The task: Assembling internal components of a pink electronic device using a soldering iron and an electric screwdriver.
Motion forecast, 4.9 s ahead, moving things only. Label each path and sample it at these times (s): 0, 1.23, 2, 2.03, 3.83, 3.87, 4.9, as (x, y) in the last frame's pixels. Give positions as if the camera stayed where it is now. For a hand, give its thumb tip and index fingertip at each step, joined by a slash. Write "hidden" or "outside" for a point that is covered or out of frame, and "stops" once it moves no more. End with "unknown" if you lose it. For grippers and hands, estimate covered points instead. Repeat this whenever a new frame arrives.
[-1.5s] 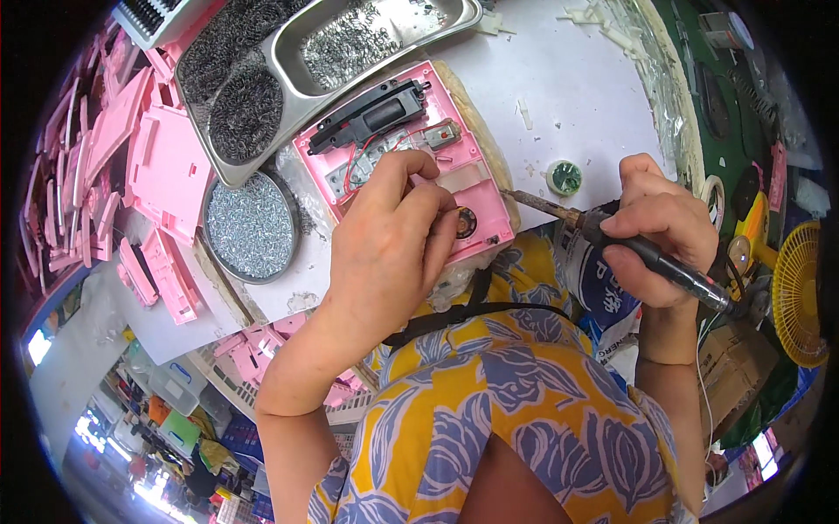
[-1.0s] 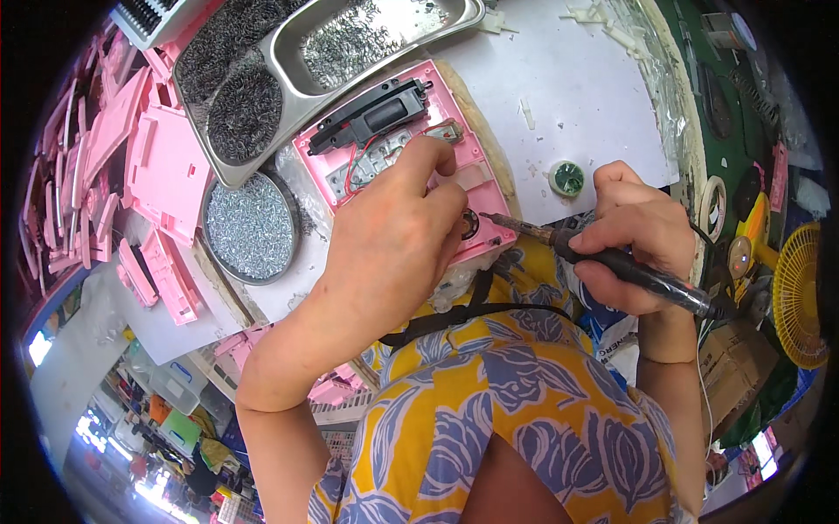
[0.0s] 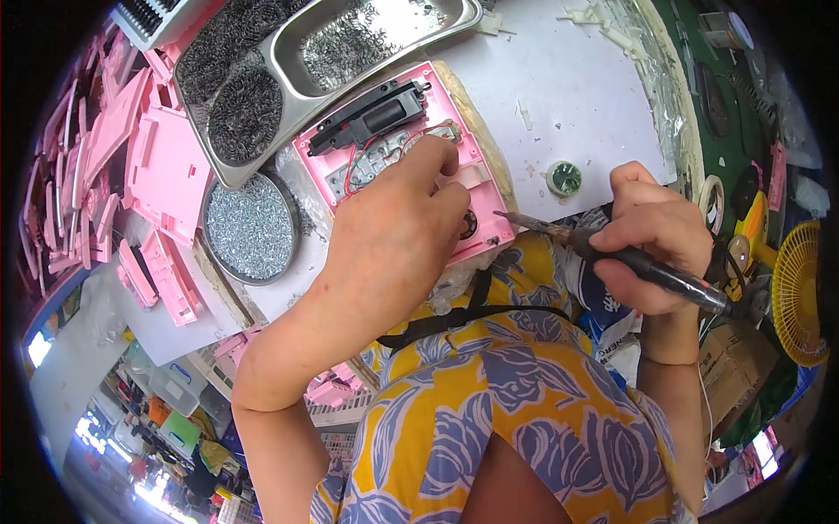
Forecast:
soldering iron: (629, 258) (790, 148) (790, 148) (790, 148) hidden hidden hidden
pink device housing with circuit board: (404, 168) (404, 168) (423, 185) (423, 184) (396, 179) stops
left hand: (451, 220)/(445, 208) (433, 238)/(435, 197) (400, 177)/(409, 157) (399, 179)/(411, 157) (398, 257)/(418, 194) (394, 257)/(414, 195) (399, 249)/(409, 168)
right hand: (591, 270)/(598, 242) (744, 185)/(731, 148) (460, 139)/(482, 126) (458, 139)/(480, 125) unknown

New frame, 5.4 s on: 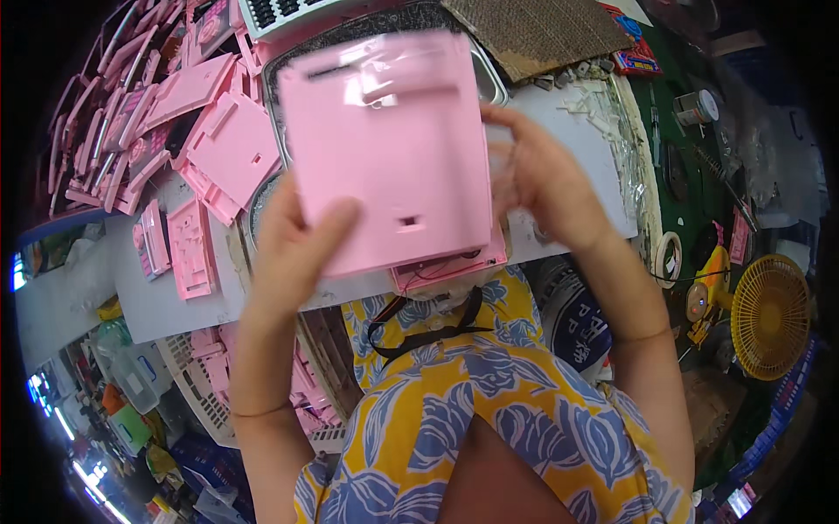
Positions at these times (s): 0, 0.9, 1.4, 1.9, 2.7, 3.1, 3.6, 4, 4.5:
pink device housing with circuit board: (448, 271) (448, 271) (437, 225) (461, 281) hidden hidden hidden hidden hidden
pink back cover: (387, 155) (431, 213) (438, 199) (429, 208) stops
gray electric screwdriver: hidden hidden hidden hidden (643, 176) (673, 189) (669, 282) (690, 279) (696, 295)
left hand: (352, 199)/(341, 146) (395, 275)/(381, 251) (431, 332)/(429, 327) (308, 217)/(303, 219) (421, 247)/(412, 236) (314, 209)/(307, 210) (385, 250)/(373, 243) (477, 276)/(479, 261) (483, 283)/(473, 271)
right hand: (495, 164)/(485, 99) (472, 211)/(461, 162) (426, 285)/(385, 260) unknown

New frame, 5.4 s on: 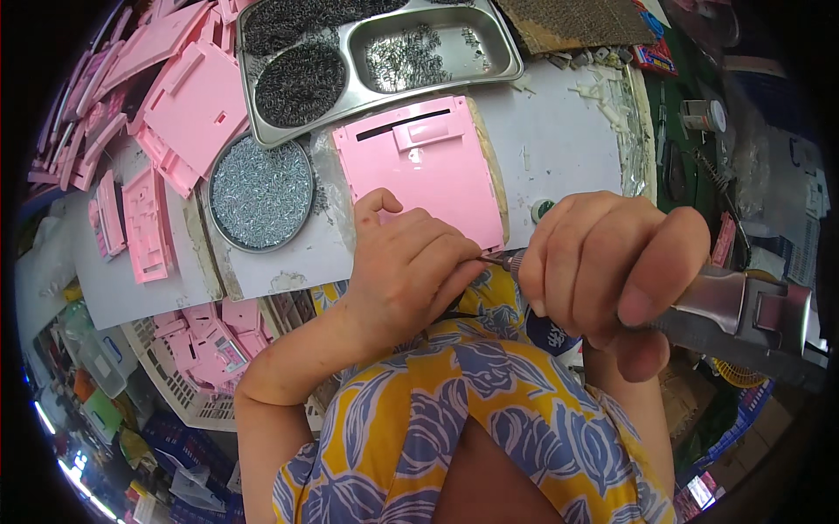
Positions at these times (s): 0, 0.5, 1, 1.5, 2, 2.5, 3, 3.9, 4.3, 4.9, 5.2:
gray electric screwdriver: (682, 308) (676, 197) (680, 196) (681, 133) (599, 40) (450, 120) (345, 121) (344, 119) (355, 150) (390, 188) (341, 174)
left hand: (472, 263)/(468, 253) (459, 225)/(436, 228) (461, 218)/(458, 210) (353, 174)/(335, 159) (255, 177)/(246, 188) (369, 207)/(358, 197) (361, 207)/(345, 201) (351, 193)/(341, 183) (360, 198)/(345, 195) (280, 175)/(270, 184) (347, 222)/(331, 221)
right hand: (650, 404)/(635, 300) (605, 187)/(593, 138) (632, 222)/(622, 152) (585, 112)/(603, 70) (469, 42)/(483, 32) (390, 286)/(370, 124) (243, 227)/(290, 130) (210, 192)/(249, 104) (216, 237)/(252, 134) (294, 240)/(322, 197) (253, 275)/(277, 169)

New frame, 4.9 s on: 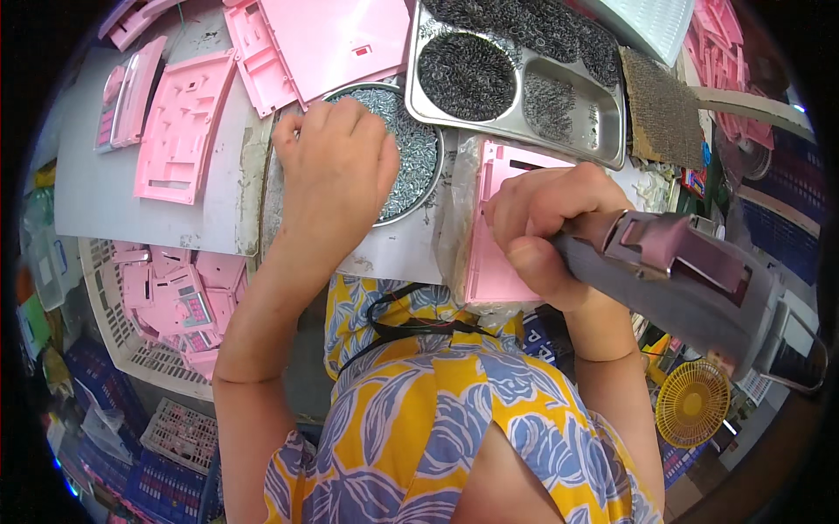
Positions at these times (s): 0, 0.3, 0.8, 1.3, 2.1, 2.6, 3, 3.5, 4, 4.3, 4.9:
pink back cover: (518, 223) (518, 223) (518, 223) (518, 223) (379, 299) hidden hidden hidden hidden hidden hidden
gray electric screwdriver: (655, 275) (690, 280) (679, 353) (626, 411) (721, 376) (742, 261) (776, 142) stops
pink device housing with circuit board: (131, 96) (131, 96) (131, 96) (131, 96) (131, 96) (128, 93) hidden (529, 230) (534, 241) (530, 228) (529, 226)
left hand: (396, 145)/(380, 148) (466, 231)/(458, 225) (480, 265)/(483, 256) (447, 261)/(484, 250) (363, 258)/(334, 208) (153, 89)/(119, 92) unknown
right hand: (486, 246)/(536, 222) (636, 316)/(637, 229) (656, 398)/(644, 310) (515, 394)/(540, 361) (733, 429)/(747, 388) (718, 305)/(744, 185) (649, 299)/(643, 264) (591, 207)/(541, 194) (574, 229)/(582, 215) (578, 256)/(594, 226) (518, 327)/(528, 299)

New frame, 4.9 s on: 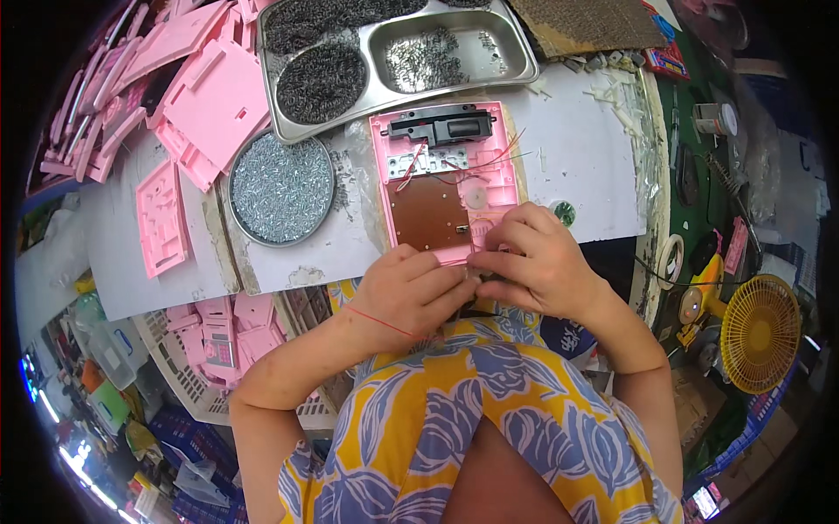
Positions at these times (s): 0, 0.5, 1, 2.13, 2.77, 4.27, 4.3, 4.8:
left hand: (451, 304)/(468, 284) (415, 305)/(411, 302) (417, 284)/(416, 268) (411, 285)/(408, 269) (407, 286)/(405, 270) (466, 76)/(476, 59) (453, 75)/(465, 66) (467, 236)/(486, 222)
right hand: (484, 293)/(479, 260) (427, 284)/(427, 267) (463, 263)/(463, 244) (511, 219)/(505, 204) (502, 231)/(512, 219) (510, 99)/(509, 96) (511, 101)/(510, 96) (516, 184)/(524, 156)

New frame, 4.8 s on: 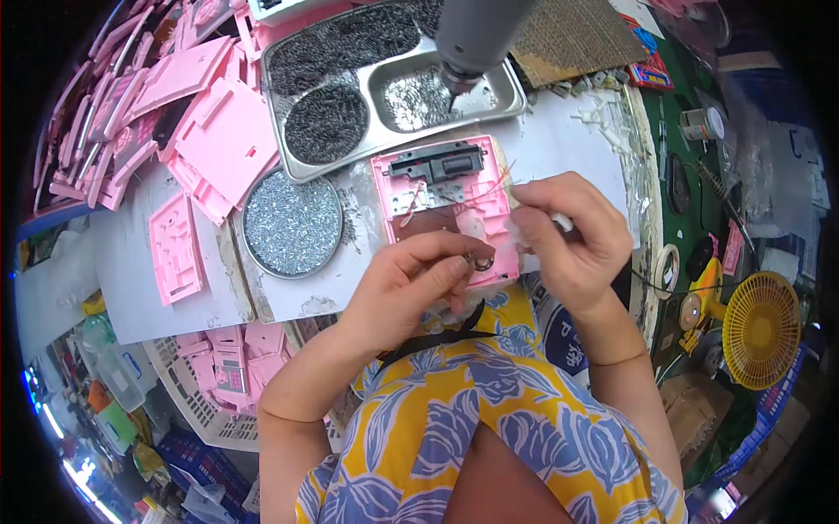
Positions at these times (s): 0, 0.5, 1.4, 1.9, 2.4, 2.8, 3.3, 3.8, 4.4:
white plastic latch piece: (557, 220) (497, 276) (580, 243) (484, 226) (466, 220) (481, 224) stops
small silver motor: hidden hidden hidden hidden hidden hidden (561, 163) (550, 250) (617, 211)
left hand: (467, 264)/(484, 250) (465, 280)/(485, 281) (484, 249)/(485, 236) (450, 271)/(457, 260) (454, 273)/(459, 258) (456, 271)/(463, 252) (525, 228)/(509, 175) (548, 261)/(554, 232) (526, 55)/(525, 45)
right hand: (509, 215)/(515, 190) (502, 283)/(491, 245) (575, 265)/(577, 231) (505, 238)/(502, 219) (485, 241)/(485, 224) (593, 113)/(599, 112) (569, 172)/(555, 161) (563, 269)/(561, 245) (625, 231)/(607, 188)

